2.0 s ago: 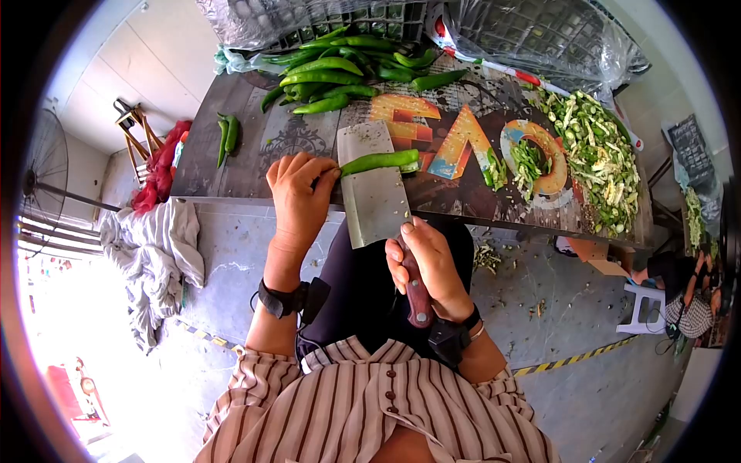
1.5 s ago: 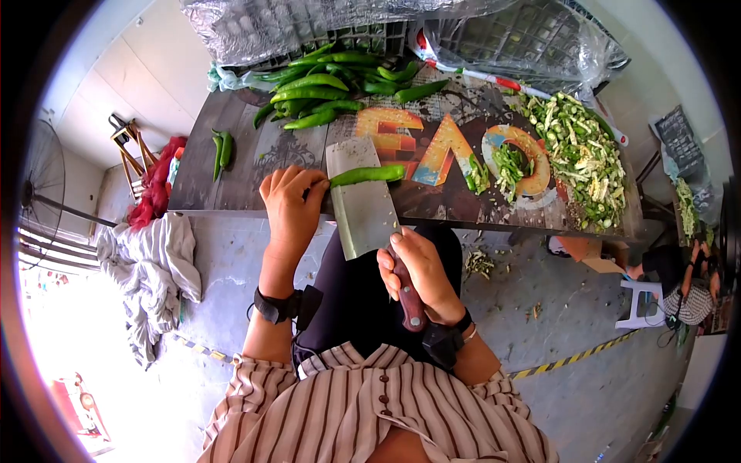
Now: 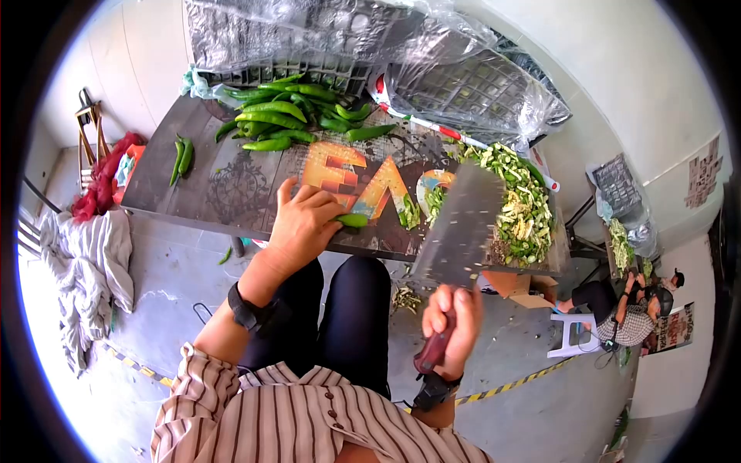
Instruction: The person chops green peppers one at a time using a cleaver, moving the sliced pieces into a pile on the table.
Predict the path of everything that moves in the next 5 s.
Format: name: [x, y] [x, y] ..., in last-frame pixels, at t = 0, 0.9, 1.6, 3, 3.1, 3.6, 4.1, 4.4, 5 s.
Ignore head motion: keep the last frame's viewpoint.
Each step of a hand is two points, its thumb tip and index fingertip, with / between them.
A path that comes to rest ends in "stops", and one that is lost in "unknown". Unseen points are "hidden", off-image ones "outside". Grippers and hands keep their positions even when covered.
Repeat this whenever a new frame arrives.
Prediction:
cleaver with wooden handle: [460, 229] [467, 193] [380, 187] [353, 190] [352, 192] [345, 193] [339, 185] [351, 170] [348, 197]
long green pepper: [346, 219] [354, 224] [356, 223] [355, 224] [355, 224] [357, 227] [354, 224] [355, 224] [299, 224]
left hand: [336, 226]/[343, 211] [334, 238]/[348, 226] [347, 238]/[353, 225] [347, 236]/[349, 227] unknown
right hand: [463, 290]/[457, 285] [455, 260]/[453, 256] [403, 243]/[405, 237] [387, 238]/[396, 231] [387, 238]/[396, 232] [384, 233]/[395, 227] [374, 226]/[384, 221] [384, 219]/[396, 218] [384, 239]/[395, 234]

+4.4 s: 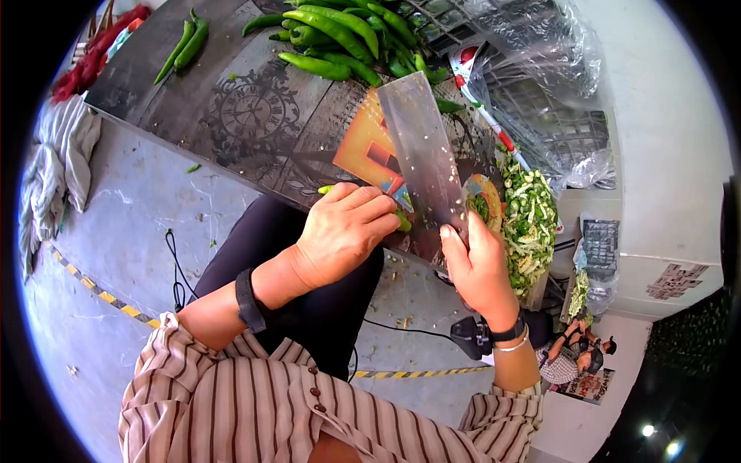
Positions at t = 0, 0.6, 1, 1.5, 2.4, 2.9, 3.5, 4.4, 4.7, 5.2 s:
cleaver with wooden handle: [423, 153] [404, 183] [398, 181] [440, 150] [401, 180] [401, 181] [400, 177] [481, 175] [492, 221] [453, 237]
long green pepper: [401, 220] [327, 190] [325, 190] [399, 226] [394, 221] [384, 211] [384, 208] [388, 214] stops
small bunch of green pepper slices: [449, 211] [449, 211] [449, 211] [449, 211] [449, 211] [449, 211] [449, 211] [449, 211] [449, 211] [461, 221]
left hand: [382, 230]/[391, 223] [383, 231]/[392, 224] [381, 230]/[394, 221] [381, 230]/[395, 222] [374, 227]/[388, 216] [365, 210]/[369, 202] stops
right hand: [442, 233]/[453, 235] [432, 255]/[445, 253] [428, 247]/[442, 244] [450, 220]/[456, 222] [429, 252]/[444, 249] [431, 249]/[446, 249] [428, 248]/[442, 247] [475, 236]/[472, 239] [486, 273]/[478, 276] [448, 289]/[447, 298]

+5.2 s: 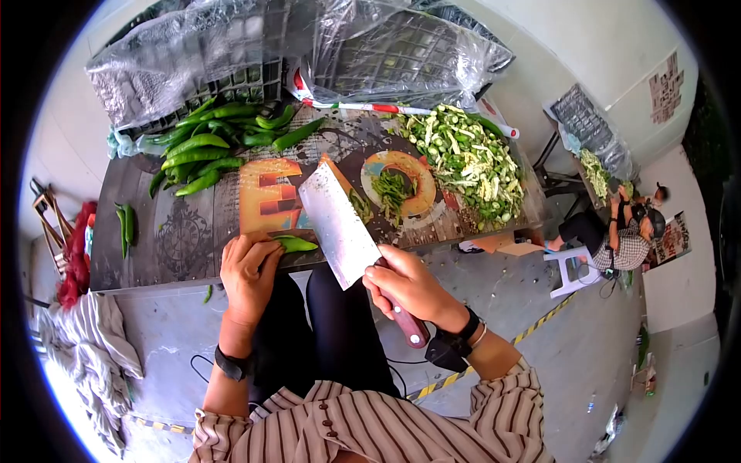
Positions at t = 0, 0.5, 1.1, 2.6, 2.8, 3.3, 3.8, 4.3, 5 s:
cleaver with wooden handle: [340, 226] [423, 184] [453, 240] [493, 323] [491, 318] [505, 307] [485, 317] [478, 322] [469, 315]
small bunch of green pepper slices: [360, 206] [381, 196] stops
right hand: [368, 268]/[379, 276] [436, 229]/[435, 234] [463, 286]/[457, 284] [491, 352]/[488, 357] [491, 343]/[488, 350] [502, 333]/[498, 335] [486, 341]/[482, 346] [476, 346]/[472, 351] [470, 337]/[467, 344]

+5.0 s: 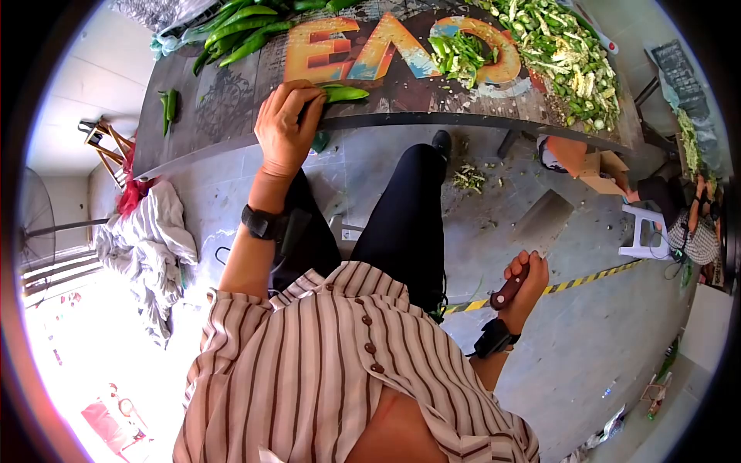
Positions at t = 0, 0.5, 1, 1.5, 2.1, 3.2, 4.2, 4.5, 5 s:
cleaver with wooden handle: [541, 225] [547, 221] [542, 216] [533, 220] [528, 222] [520, 220] [527, 223] [539, 230] [538, 206]
right hand: [536, 252]/[530, 260] [536, 252]/[531, 258] [529, 247]/[524, 251] [522, 249]/[517, 254] [520, 251]/[515, 256] [507, 247]/[503, 253] [515, 250]/[511, 254] [523, 258]/[520, 263] [525, 231]/[522, 235]

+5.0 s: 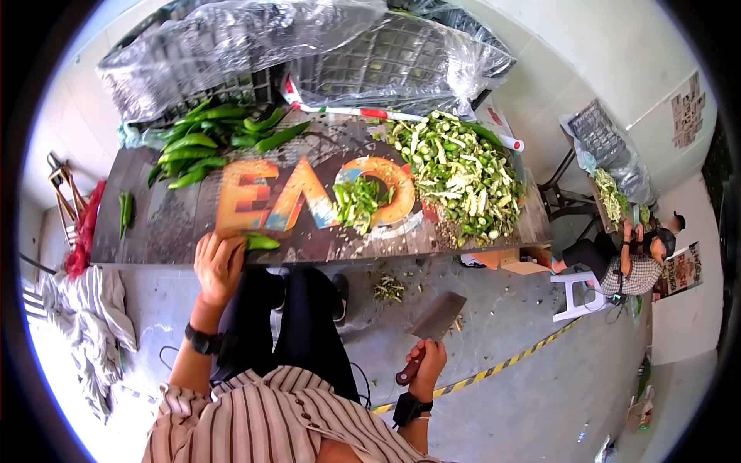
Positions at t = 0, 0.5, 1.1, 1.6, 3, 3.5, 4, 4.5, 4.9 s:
cleaver with wooden handle: [439, 316] [429, 302] [428, 346] [444, 374] [341, 204] [368, 198] [358, 203] [361, 196] [313, 196]
long green pepper: [259, 242] [255, 251] [259, 244] [254, 247] [258, 236] [270, 228] [278, 228] stops
left hand: [239, 245]/[239, 239] [235, 251]/[236, 246] [241, 248]/[237, 243] [239, 250]/[234, 248] [245, 249]/[241, 234] [253, 238]/[256, 219] [267, 243]/[264, 217] [264, 241]/[265, 224] [269, 241]/[271, 230]
right hand: [429, 339]/[426, 343] [427, 320]/[424, 322] [422, 365]/[418, 369] [439, 393]/[435, 392] [353, 257]/[352, 264] [379, 245]/[379, 254] [368, 255]/[367, 261] [376, 247]/[372, 255] [331, 253]/[329, 256]

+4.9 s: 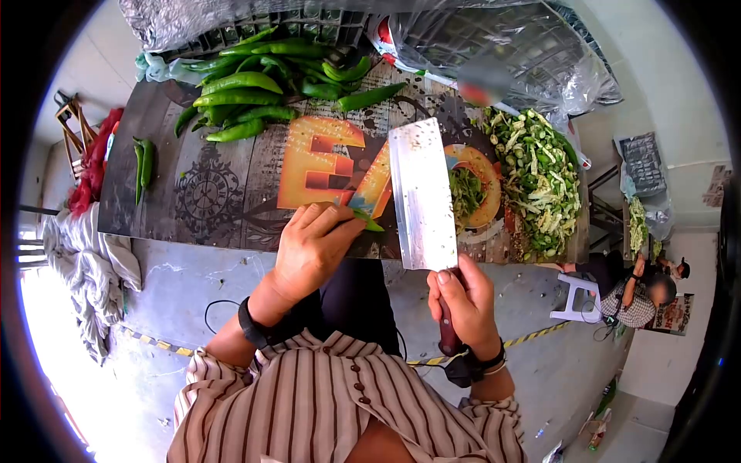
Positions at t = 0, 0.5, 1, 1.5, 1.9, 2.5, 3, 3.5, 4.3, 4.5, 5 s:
cleaver with wooden handle: [423, 197] [392, 184] [364, 194] [361, 197] [342, 183] [362, 195] [347, 166] [356, 199] [495, 151] [529, 168] [497, 199]
long green pepper: [366, 220] [369, 221] [367, 217] [368, 222] [366, 220] [363, 217] [365, 217] hidden hidden hidden [349, 219]
left hand: [353, 234]/[359, 223] [353, 231]/[359, 223] [352, 233]/[360, 221] [346, 237]/[362, 218] [349, 233]/[363, 217] [351, 229]/[359, 221] [350, 227]/[358, 218] [350, 230]/[356, 222] [352, 229]/[356, 224] [351, 229]/[356, 224] [331, 230]/[341, 208]
right hand: [439, 273]/[430, 271] [417, 270]/[415, 253] [413, 268]/[410, 238] [410, 269]/[405, 237] [384, 248]/[394, 234] [405, 268]/[415, 251] [382, 234]/[398, 225] [400, 271]/[416, 259] [493, 216]/[494, 217] [518, 232]/[520, 240] [493, 263]/[492, 266]

